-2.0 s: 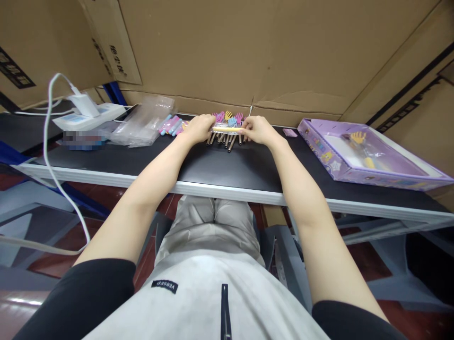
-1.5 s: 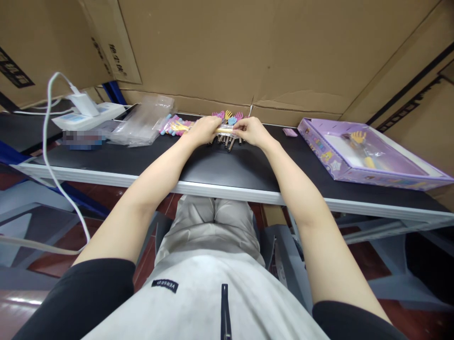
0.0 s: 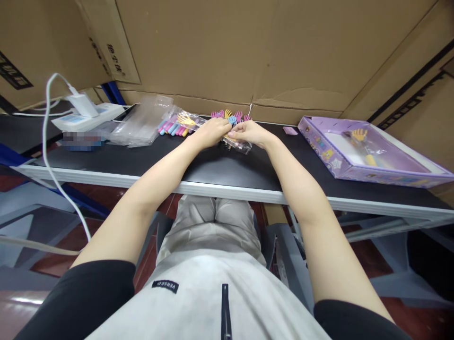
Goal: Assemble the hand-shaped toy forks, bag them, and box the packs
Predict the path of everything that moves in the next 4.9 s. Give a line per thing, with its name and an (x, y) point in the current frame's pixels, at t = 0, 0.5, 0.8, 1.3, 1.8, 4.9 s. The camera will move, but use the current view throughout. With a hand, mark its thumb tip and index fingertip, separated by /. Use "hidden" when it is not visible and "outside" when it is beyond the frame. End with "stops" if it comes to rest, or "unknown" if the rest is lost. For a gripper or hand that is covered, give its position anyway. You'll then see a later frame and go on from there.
yellow hand-shaped toy fork in a clear bag: (213, 132) (218, 131) (221, 123) (248, 124) (262, 125) (258, 134)
left hand: (224, 132)/(227, 135) (226, 131)/(231, 131) (218, 131)/(229, 117) (216, 131)/(224, 116) (216, 133)/(224, 118) unknown
right hand: (219, 138)/(230, 138) (216, 143)/(230, 144) (219, 139)/(229, 138) (242, 140)/(250, 139) (257, 141)/(261, 141) (251, 143)/(262, 143)

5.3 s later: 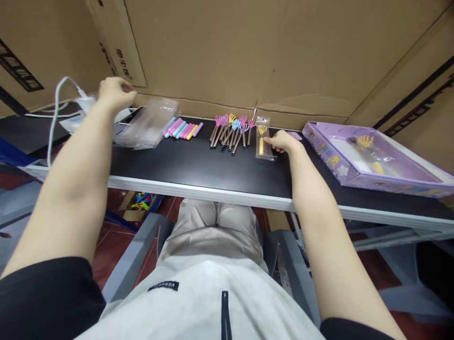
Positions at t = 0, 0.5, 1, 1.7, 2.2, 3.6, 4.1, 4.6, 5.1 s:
yellow hand-shaped toy fork in a clear bag: (263, 139) (263, 139) (254, 141) (232, 128) (228, 134) (204, 140) (200, 140) (195, 141) (195, 141)
left hand: (135, 94)/(131, 92) (197, 105)/(200, 107) (201, 120)/(203, 123) (222, 136)/(223, 126) (214, 142)/(218, 133) (248, 140)/(243, 125) (240, 139)/(244, 124) stops
right hand: (260, 142)/(265, 145) (262, 143)/(265, 142) (261, 139)/(257, 136) (231, 133)/(232, 128) (242, 126)/(245, 124) (251, 128)/(254, 126) (248, 128)/(247, 128) (296, 132)/(294, 131) (290, 137)/(299, 136)

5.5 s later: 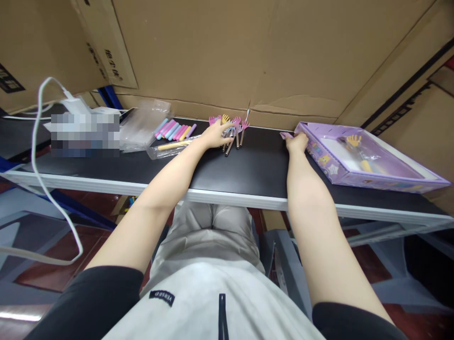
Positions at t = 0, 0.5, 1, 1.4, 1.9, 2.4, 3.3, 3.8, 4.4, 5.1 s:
small pink label card: (287, 135) (288, 125) (236, 124) (234, 124) (234, 125) (239, 126) (237, 128) (237, 132) (234, 133) (232, 133)
right hand: (287, 140)/(291, 135) (287, 129)/(290, 124) (234, 132)/(238, 123) (229, 128)/(236, 124) (234, 130)/(238, 126) (236, 130)/(244, 127) (235, 130)/(241, 125) (237, 130)/(244, 128) (231, 127)/(238, 128) (232, 130)/(237, 126)

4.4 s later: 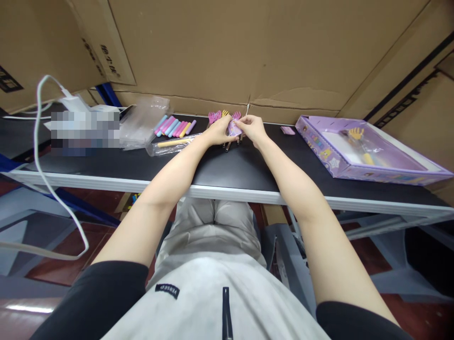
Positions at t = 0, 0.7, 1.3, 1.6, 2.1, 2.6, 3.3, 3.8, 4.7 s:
yellow hand-shaped toy fork in a clear bag: (188, 141) (189, 141) (193, 138) (193, 137) (194, 137) (205, 131) (216, 113) (199, 107) (207, 111)
small pink label card: (234, 128) (232, 127) (237, 125) (236, 124) (236, 124) (241, 119) (233, 77) (168, 84) (177, 93)
left hand: (234, 141)/(233, 126) (239, 138)/(236, 123) (234, 139)/(235, 120) (235, 138)/(234, 121) (234, 137)/(236, 119) (234, 130)/(230, 115) (217, 111)/(211, 101) (203, 100)/(187, 95) (210, 109)/(199, 104)
right hand: (231, 122)/(238, 123) (232, 125)/(237, 121) (240, 119)/(244, 121) (239, 112)/(242, 119) (235, 121)/(236, 123) (236, 115)/(240, 120) (251, 98)/(250, 102) (224, 124)/(233, 124) (238, 112)/(237, 110)

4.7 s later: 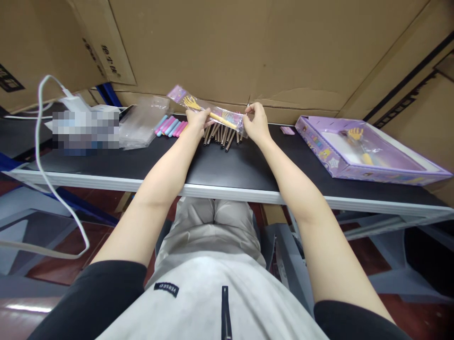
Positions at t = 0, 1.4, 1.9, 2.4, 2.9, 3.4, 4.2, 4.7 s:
yellow hand-shaped toy fork in a clear bag: (207, 111) (366, 113) (372, 144) (369, 146) (363, 147) stops
left hand: (210, 109)/(200, 104) (224, 119)/(217, 107) (223, 122)/(219, 111) (224, 123)/(219, 111) (223, 123)/(226, 118) (223, 122)/(226, 121) (226, 129)/(230, 131) (193, 115)/(195, 111)
right hand: (238, 112)/(237, 110) (356, 122)/(363, 115) (379, 149)/(388, 144) (376, 157)/(390, 152) (344, 126)/(361, 134) (282, 117)/(292, 117) (243, 131)/(238, 131) (242, 130)/(237, 133)

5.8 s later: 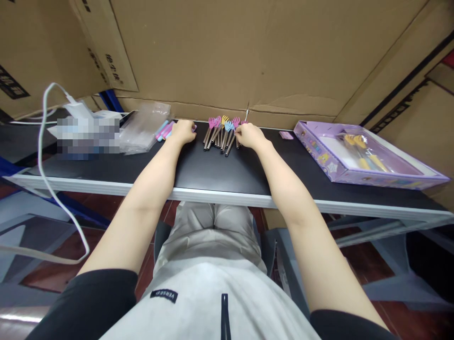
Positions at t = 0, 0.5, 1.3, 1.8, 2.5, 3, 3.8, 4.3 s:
yellow handle sleeve: hidden hidden (190, 132) (202, 122) (196, 124) (196, 123) (217, 131) (216, 126)
yellow hand-shaped toy fork with metal shaft: (222, 130) (222, 130) (222, 130) (222, 130) (220, 131) (241, 108) (253, 133) (253, 131)
left hand: (193, 133)/(194, 130) (190, 129)/(188, 130) (192, 133)/(185, 132) (201, 125)/(199, 129) (195, 128)/(194, 130) (195, 126)/(194, 127) (215, 133)/(213, 132) (211, 125)/(210, 125)
right hand: (239, 134)/(234, 135) (244, 135)/(238, 135) (240, 133)/(234, 135) (219, 136)/(212, 136) (216, 128)/(212, 131) (238, 110)/(229, 106) (244, 134)/(235, 131) (239, 133)/(230, 129)

